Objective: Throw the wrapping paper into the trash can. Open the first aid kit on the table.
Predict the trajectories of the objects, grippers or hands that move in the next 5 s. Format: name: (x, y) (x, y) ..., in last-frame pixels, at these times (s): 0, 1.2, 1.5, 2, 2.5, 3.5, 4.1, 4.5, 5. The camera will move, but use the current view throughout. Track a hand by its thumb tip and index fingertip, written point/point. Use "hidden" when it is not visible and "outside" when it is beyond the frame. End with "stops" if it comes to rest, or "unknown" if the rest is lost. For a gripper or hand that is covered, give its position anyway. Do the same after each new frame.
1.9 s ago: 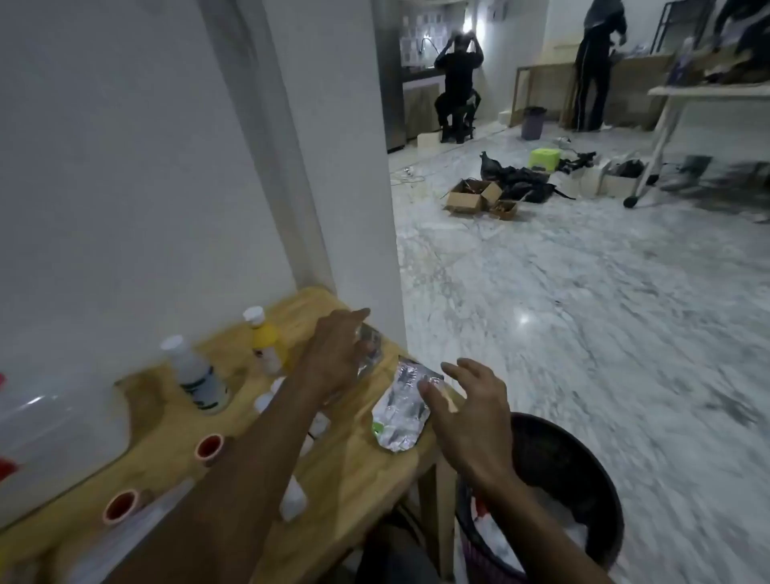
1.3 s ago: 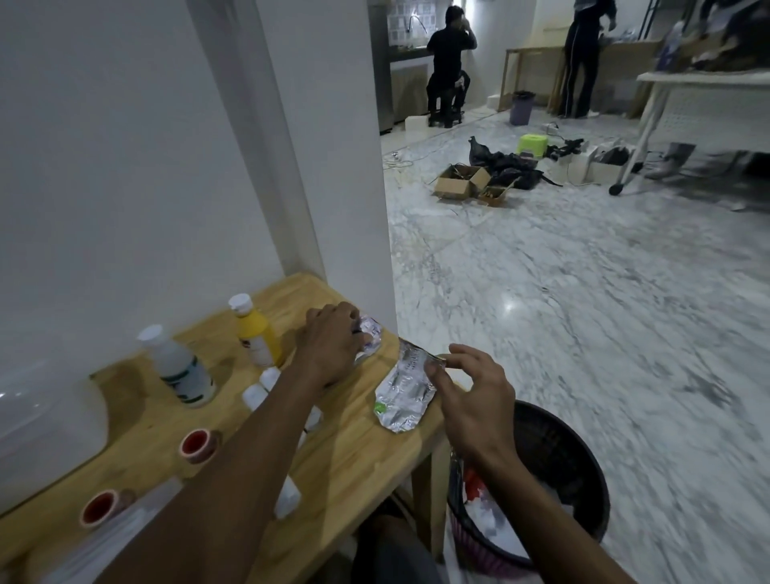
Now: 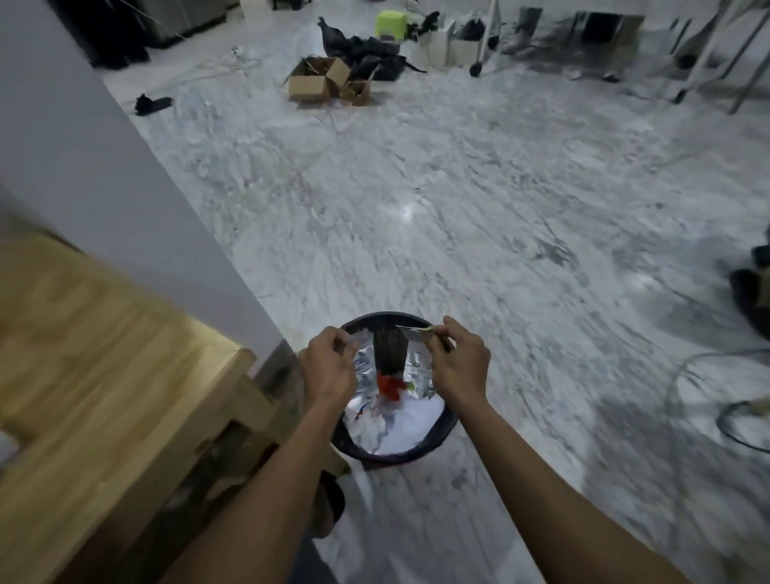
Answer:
small silver foil wrapper: (362, 365) (389, 431) (389, 431) (389, 431) hidden hidden hidden hidden hidden
silver and green foil wrapper: (417, 362) (410, 405) (410, 405) (410, 405) hidden hidden hidden hidden hidden
left hand: (351, 341)/(352, 347) (374, 319)/(346, 297) (325, 283)/(285, 246) outside unknown
right hand: (433, 334)/(430, 336) (425, 305)/(438, 292) (401, 262)/(409, 240) outside unknown

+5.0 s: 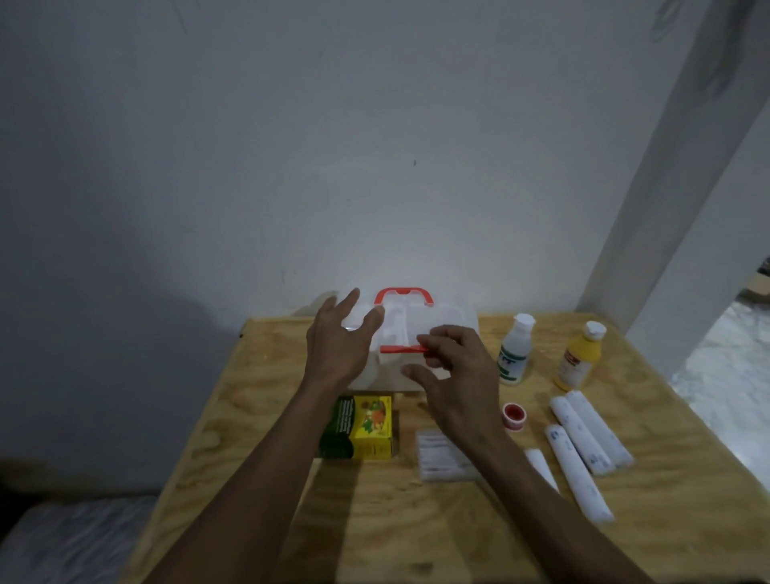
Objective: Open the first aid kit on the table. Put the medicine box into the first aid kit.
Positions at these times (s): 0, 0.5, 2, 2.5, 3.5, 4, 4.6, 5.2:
first aid kit with clear lid and red latch: (405, 343) (401, 344) (404, 318) stops
green and yellow medicine box: (351, 427) (351, 427) (351, 427) (351, 427) (383, 434) (474, 333) (439, 322) (428, 339)
left hand: (378, 303)/(354, 284) (365, 300)/(335, 281) (378, 325)/(367, 312) (381, 328)/(367, 318) (379, 329)/(364, 317) (379, 330)/(368, 320) (379, 329)/(368, 315) (381, 328)/(369, 311)
right hand: (405, 366)/(416, 338) (410, 329)/(415, 322) (420, 192)/(426, 175) (431, 345)/(432, 326) (401, 450)/(401, 397) (499, 341)/(490, 296) (444, 311)/(436, 294) (429, 345)/(415, 316)

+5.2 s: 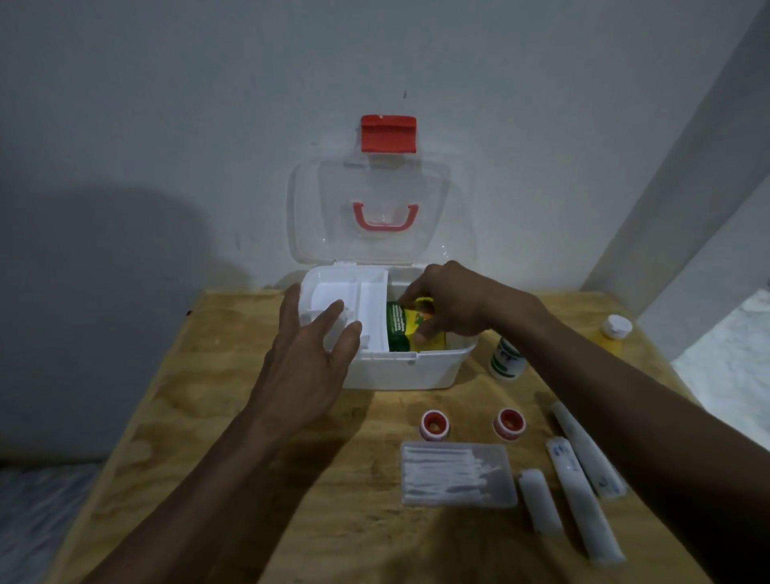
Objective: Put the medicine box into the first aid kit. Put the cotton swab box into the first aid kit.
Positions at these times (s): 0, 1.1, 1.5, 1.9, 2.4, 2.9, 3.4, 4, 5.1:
green and yellow medicine box: (413, 326) (399, 338) stops
clear cotton swab box: (457, 474) (457, 474) (457, 474) (457, 474) (457, 474) (457, 474) (456, 476) (482, 334) (413, 311)
left hand: (353, 320)/(341, 294) (353, 319)/(339, 294) (353, 318)/(339, 294) (350, 320)/(337, 297) (350, 320)/(337, 301) (347, 332)/(341, 313) stops
right hand: (413, 336)/(398, 298) (376, 303)/(383, 257) (368, 287)/(381, 257) (363, 300)/(375, 257) (368, 300)/(371, 265) (475, 455)/(475, 398) (469, 519)/(468, 445) (495, 372)/(501, 303) (407, 334)/(403, 285)

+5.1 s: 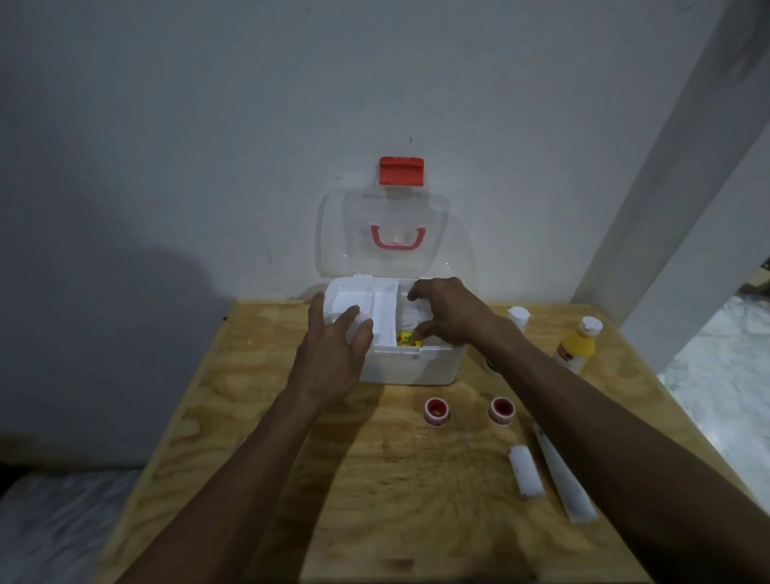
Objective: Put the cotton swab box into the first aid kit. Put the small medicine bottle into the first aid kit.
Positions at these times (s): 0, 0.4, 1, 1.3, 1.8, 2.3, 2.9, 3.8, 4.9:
clear cotton swab box: (417, 315) (411, 312) (409, 307) (413, 312) (420, 320) (427, 328) stops
small red and white round container: (436, 411) (436, 411) (436, 411) (436, 411) (436, 411) (436, 411) (436, 411) (433, 420) (338, 291)
small red and white round container: (502, 411) (502, 411) (502, 411) (502, 411) (502, 411) (502, 411) (502, 411) (490, 410) (361, 283)
left hand: (365, 328)/(360, 312) (365, 324)/(357, 306) (365, 323)/(357, 304) (365, 320)/(356, 302) (364, 319)/(356, 302) (363, 321)/(356, 309) (426, 394)/(408, 377) (442, 425)/(437, 417) (344, 292)/(338, 286)
right hand: (413, 333)/(410, 293) (413, 316)/(413, 286) (401, 290)/(407, 270) (388, 294)/(398, 267) (390, 294)/(397, 269) (496, 326)/(496, 305) (508, 411)/(512, 406) (495, 408)/(496, 414) (359, 277)/(361, 276)

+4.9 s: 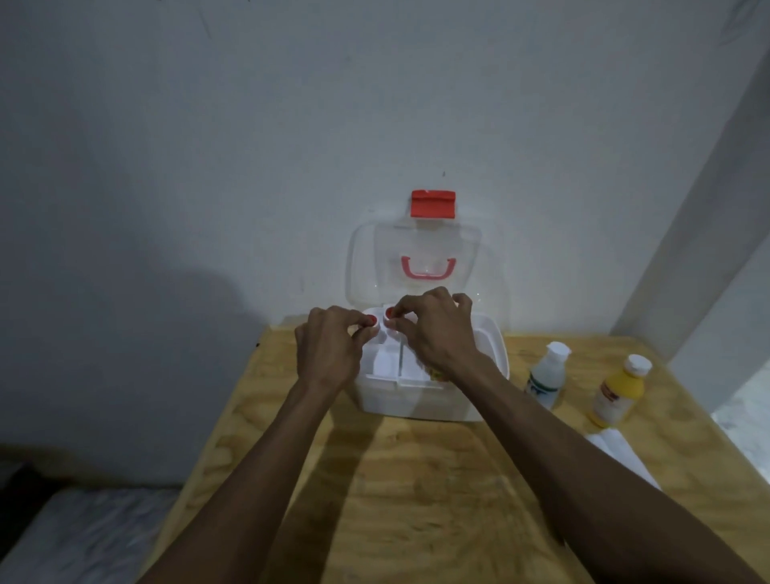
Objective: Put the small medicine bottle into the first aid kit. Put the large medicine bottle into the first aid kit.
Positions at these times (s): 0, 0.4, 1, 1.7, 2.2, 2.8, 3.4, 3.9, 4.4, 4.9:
white bottle with green label: (547, 376) (547, 376) (547, 376) (547, 376) (553, 364) (562, 378) (507, 318) (464, 315) (467, 336) (464, 345)
yellow bottle with white cap: (621, 391) (621, 391) (621, 391) (621, 391) (623, 390) (617, 391) (582, 333) (491, 338) (482, 348) (479, 355)
left hand: (376, 323)/(370, 317) (375, 333)/(367, 325) (373, 332)/(365, 322) (551, 378)/(537, 340) (569, 372)/(556, 338) (575, 366)/(565, 343) (514, 278)/(495, 253) (467, 281)/(459, 265) (478, 309)/(475, 297) (465, 318)/(473, 308)
right hand: (391, 308)/(392, 307) (385, 317)/(388, 314) (389, 315)/(395, 308) (643, 374)/(659, 350) (631, 379)/(640, 357) (636, 374)/(642, 362) (609, 298)/(615, 281) (505, 311)/(508, 299) (486, 335)/(489, 327) (484, 342)/(484, 329)

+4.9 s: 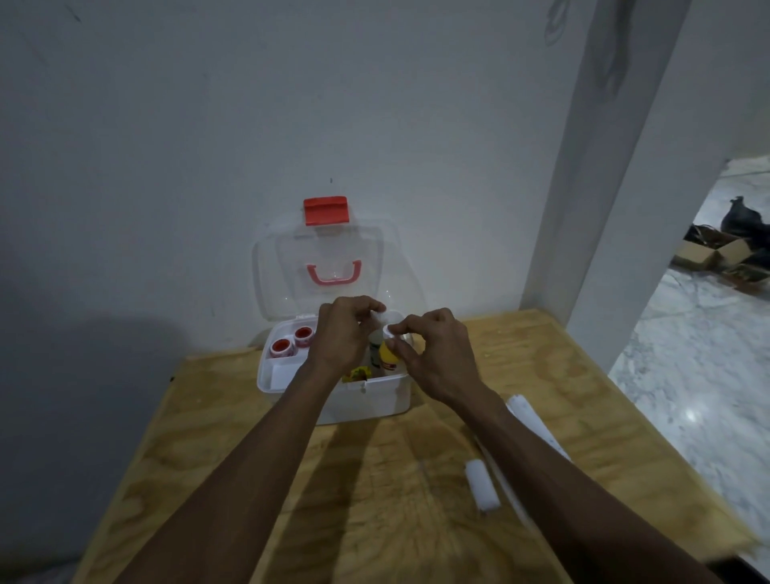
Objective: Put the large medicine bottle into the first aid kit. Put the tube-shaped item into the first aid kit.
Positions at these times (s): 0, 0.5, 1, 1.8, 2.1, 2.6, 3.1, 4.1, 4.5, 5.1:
short white gauze roll: (481, 484) (481, 484) (487, 495) (462, 473) (426, 448) (279, 359) (297, 367) (296, 367) (295, 372) (295, 381)
long white gauze roll: (507, 476) (507, 476) (498, 464) (499, 463) (490, 443) (336, 340) (321, 353) stops
left hand: (373, 317)/(380, 307) (376, 315)/(370, 296) (490, 473)/(480, 443) (474, 482)/(471, 468) (435, 463)/(423, 437) (279, 364)/(269, 350) (289, 363)/(284, 352) (288, 360)/(283, 351) (291, 343)/(279, 334) (518, 428)/(495, 400)
right hand: (390, 338)/(390, 325) (466, 343)/(466, 324) (510, 458)/(515, 447) (506, 482)/(505, 470) (490, 448)/(490, 445) (327, 341)/(344, 327) (315, 336)/(331, 328) (320, 344)/(327, 343) (341, 336)/(348, 319) (542, 415)/(548, 400)

